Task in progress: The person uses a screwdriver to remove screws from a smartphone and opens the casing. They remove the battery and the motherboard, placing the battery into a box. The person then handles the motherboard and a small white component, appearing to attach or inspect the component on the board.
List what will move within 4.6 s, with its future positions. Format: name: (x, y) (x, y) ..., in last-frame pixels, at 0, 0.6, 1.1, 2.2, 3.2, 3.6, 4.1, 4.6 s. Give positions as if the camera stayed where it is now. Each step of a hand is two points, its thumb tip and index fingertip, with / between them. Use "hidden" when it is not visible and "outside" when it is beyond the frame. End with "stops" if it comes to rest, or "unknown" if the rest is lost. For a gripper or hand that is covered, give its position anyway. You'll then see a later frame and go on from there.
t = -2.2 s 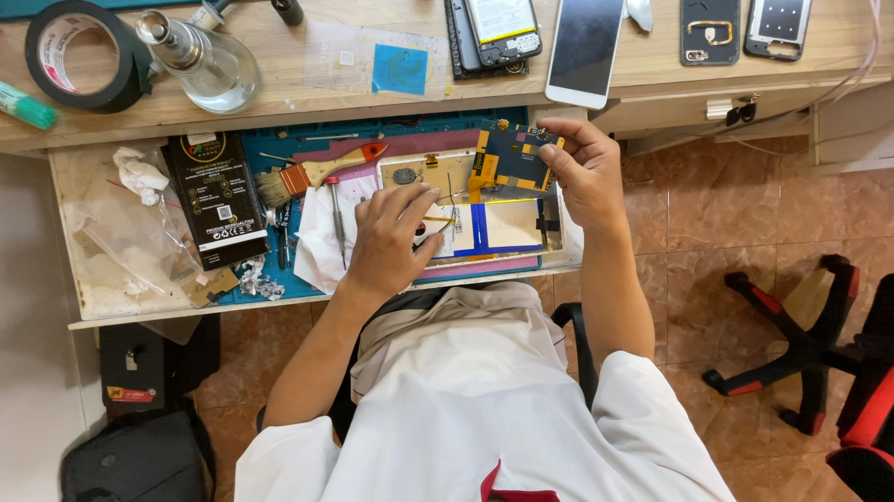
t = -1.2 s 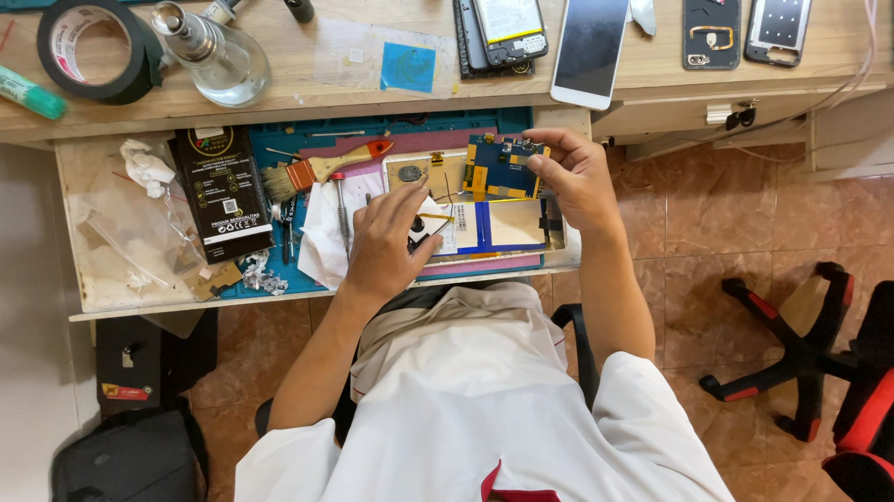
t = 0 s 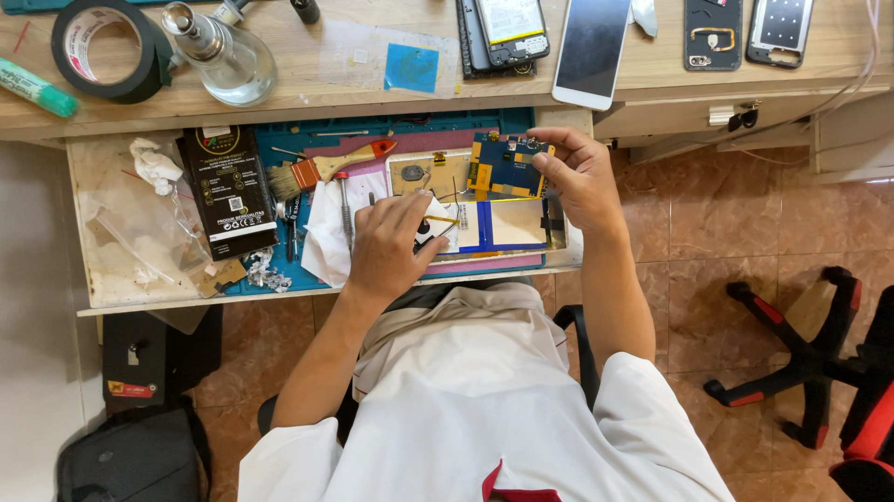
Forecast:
white square plate with round hole: (434, 226) (427, 214) (399, 190) (392, 193) (386, 194) stops
left hand: (442, 237)/(431, 194) (431, 227)/(428, 199) (383, 186)/(392, 180) (374, 197)/(377, 177) (373, 208)/(363, 172) (386, 219)/(340, 178) (378, 226)/(328, 181) (386, 226)/(356, 188)

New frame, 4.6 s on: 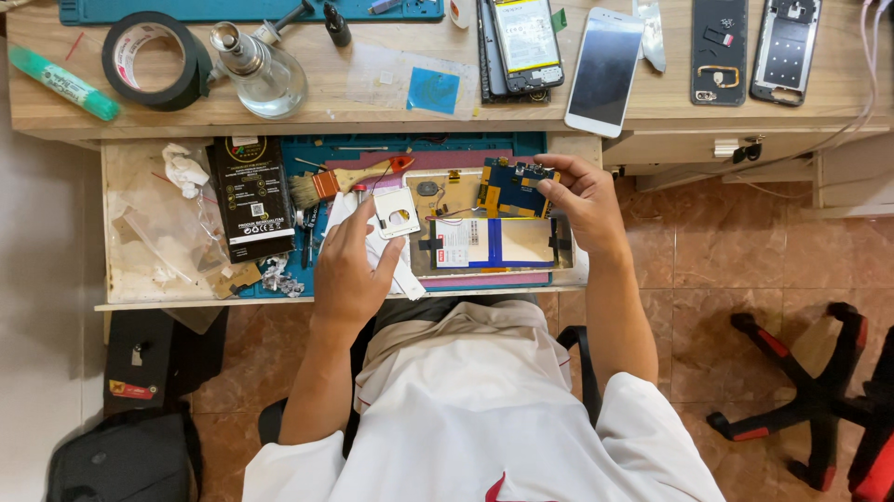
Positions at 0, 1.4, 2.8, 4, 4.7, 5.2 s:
dark blue motherboard with yellow tape: (515, 188) (513, 194) (515, 190) (541, 167) (524, 180) (510, 176)
left hand: (400, 238)/(373, 201) (364, 197)/(362, 192) (410, 232)/(402, 189) (477, 200)/(475, 200) (478, 229)/(478, 220) (474, 239)/(479, 221)
right hand: (546, 184)/(545, 159) (535, 189)/(538, 168) (541, 186)/(543, 165) (569, 165)/(574, 145) (547, 176)/(550, 149) (526, 191)/(535, 173)

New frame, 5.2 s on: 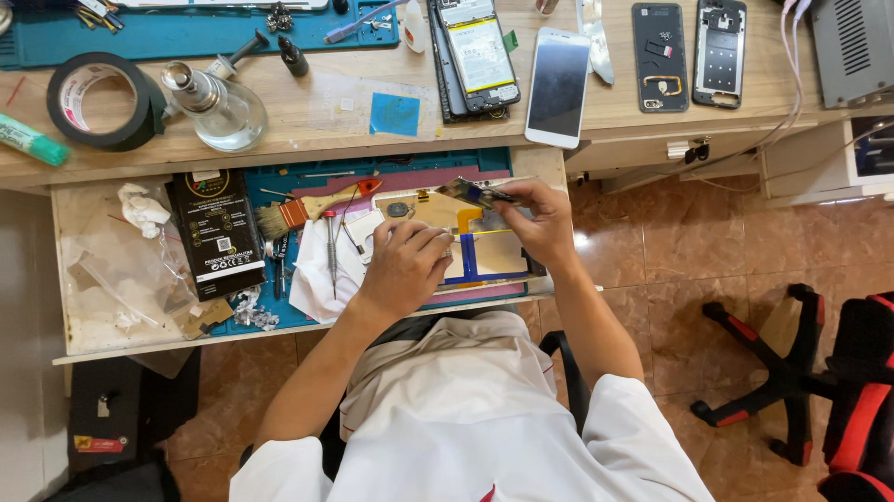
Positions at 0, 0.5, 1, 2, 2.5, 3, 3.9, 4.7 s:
dark blue motherboard with yellow tape: (478, 194) (456, 213) (457, 215) (464, 211) (459, 225) (461, 217) (462, 209) (462, 190)
left hand: (449, 257)/(452, 239) (421, 221)/(419, 199) (417, 219)/(428, 210) (429, 220)/(437, 209) (429, 197)/(439, 193) (429, 202)/(434, 202) (428, 212)/(431, 196) (366, 195)/(366, 177)
right hand: (495, 206)/(502, 189) (477, 219)/(481, 202) (481, 216)/(477, 197) (483, 212)/(477, 196) (494, 198)/(471, 190) (481, 219)/(475, 197) (488, 207)/(490, 169) (481, 182)/(475, 155)

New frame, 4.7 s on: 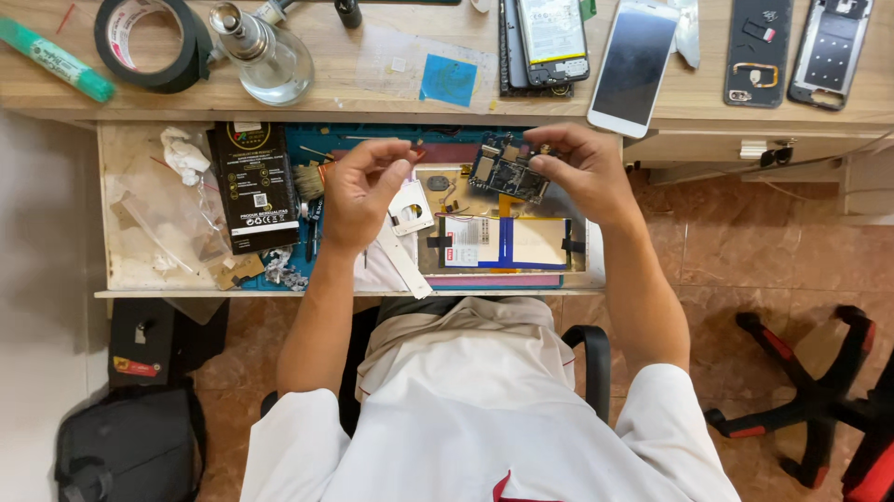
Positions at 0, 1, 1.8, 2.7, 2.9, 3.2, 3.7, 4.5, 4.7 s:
dark blue motherboard with yellow tape: (508, 169) (511, 167) (478, 230) (463, 242) stops
white square plate with round hole: (409, 211) (415, 212) (376, 197) (392, 192) (403, 194) (419, 196) (425, 202) (443, 212) (449, 214)
thin yellow flex cable with small strip: hidden hidden (393, 195) (411, 198) (426, 201) (442, 203) (447, 204) (458, 208) (461, 206)
left hand: (407, 164)/(409, 144) (426, 239)/(411, 177) (347, 214)/(376, 165) (354, 197)/(387, 191) (365, 198)/(393, 203) (381, 199)/(409, 203) (389, 208)/(427, 182) (426, 238)/(432, 183) (441, 243)/(439, 184)
right hand: (531, 162)/(529, 132) (530, 161)/(530, 132) (491, 220)/(475, 206) (472, 220)/(465, 203) (471, 221)/(473, 195) (473, 222)/(465, 190) (475, 217)/(471, 201) (473, 214)/(472, 179) (474, 210)/(473, 181)

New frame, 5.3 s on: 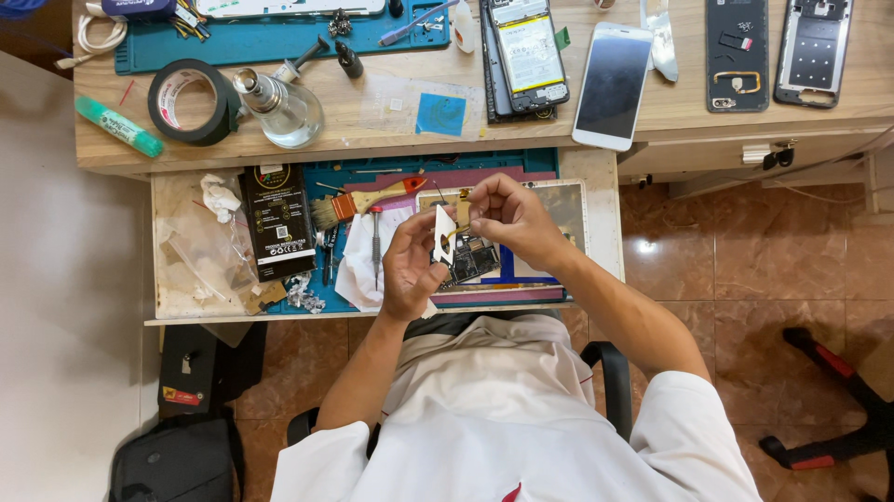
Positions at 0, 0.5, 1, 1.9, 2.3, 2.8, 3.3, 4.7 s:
dark blue motherboard with yellow tape: (468, 259) (468, 259) (468, 259) (468, 259) (461, 264) (468, 257) (502, 191) (503, 195)
white square plate with round hole: (443, 236) (404, 228) (405, 232) (407, 239) stops
thin yellow flex cable with small strip: (461, 229) (455, 227) (443, 238) (411, 161) (416, 157) (423, 159) (433, 188) (441, 188)
left hand: (447, 267)/(437, 211) (416, 246)/(396, 207) (460, 244)/(465, 222) (424, 173)/(432, 169) (420, 171)/(427, 162) (415, 168)/(423, 162) (429, 182)/(432, 180) (414, 166)/(444, 165)
right hand: (469, 225)/(470, 196) (476, 219)/(473, 189) (474, 229)/(464, 180) (464, 279)/(447, 242) (468, 278)/(442, 247) (471, 256)/(448, 219) (506, 192)/(516, 175) (512, 180)/(512, 148)

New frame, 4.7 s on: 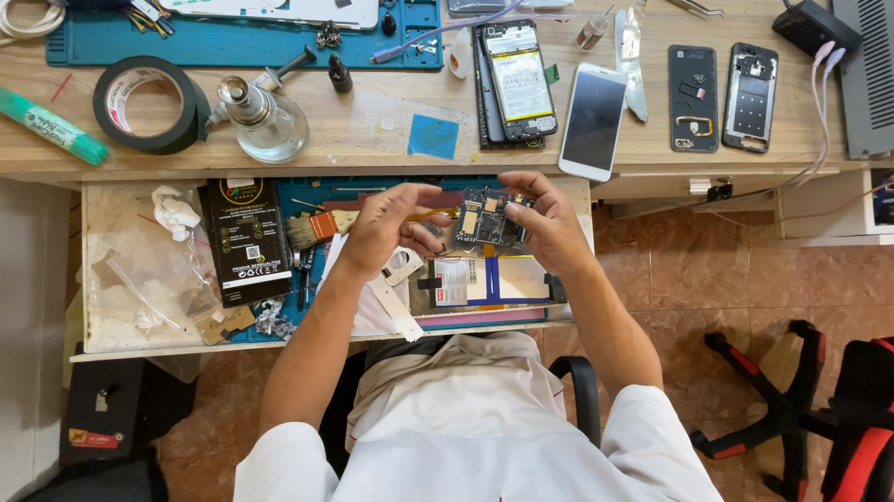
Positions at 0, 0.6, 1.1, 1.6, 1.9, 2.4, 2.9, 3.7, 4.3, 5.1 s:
left hand: (411, 191)/(438, 190) (422, 227)/(437, 183) (385, 179)/(443, 191) (379, 182)/(443, 188) (417, 204)/(441, 188) (424, 208)/(437, 188) (436, 226)/(446, 222) (436, 229)/(444, 227) (439, 213)/(445, 208) (440, 225)/(442, 216)
right hand: (507, 209)/(505, 177) (515, 207)/(513, 175) (514, 208)/(513, 175) (517, 207)/(514, 175) (518, 206)/(515, 175) (517, 206)/(514, 175) (499, 225)/(499, 186) (490, 229)/(494, 216) (488, 232)/(483, 238) (484, 234)/(479, 243)

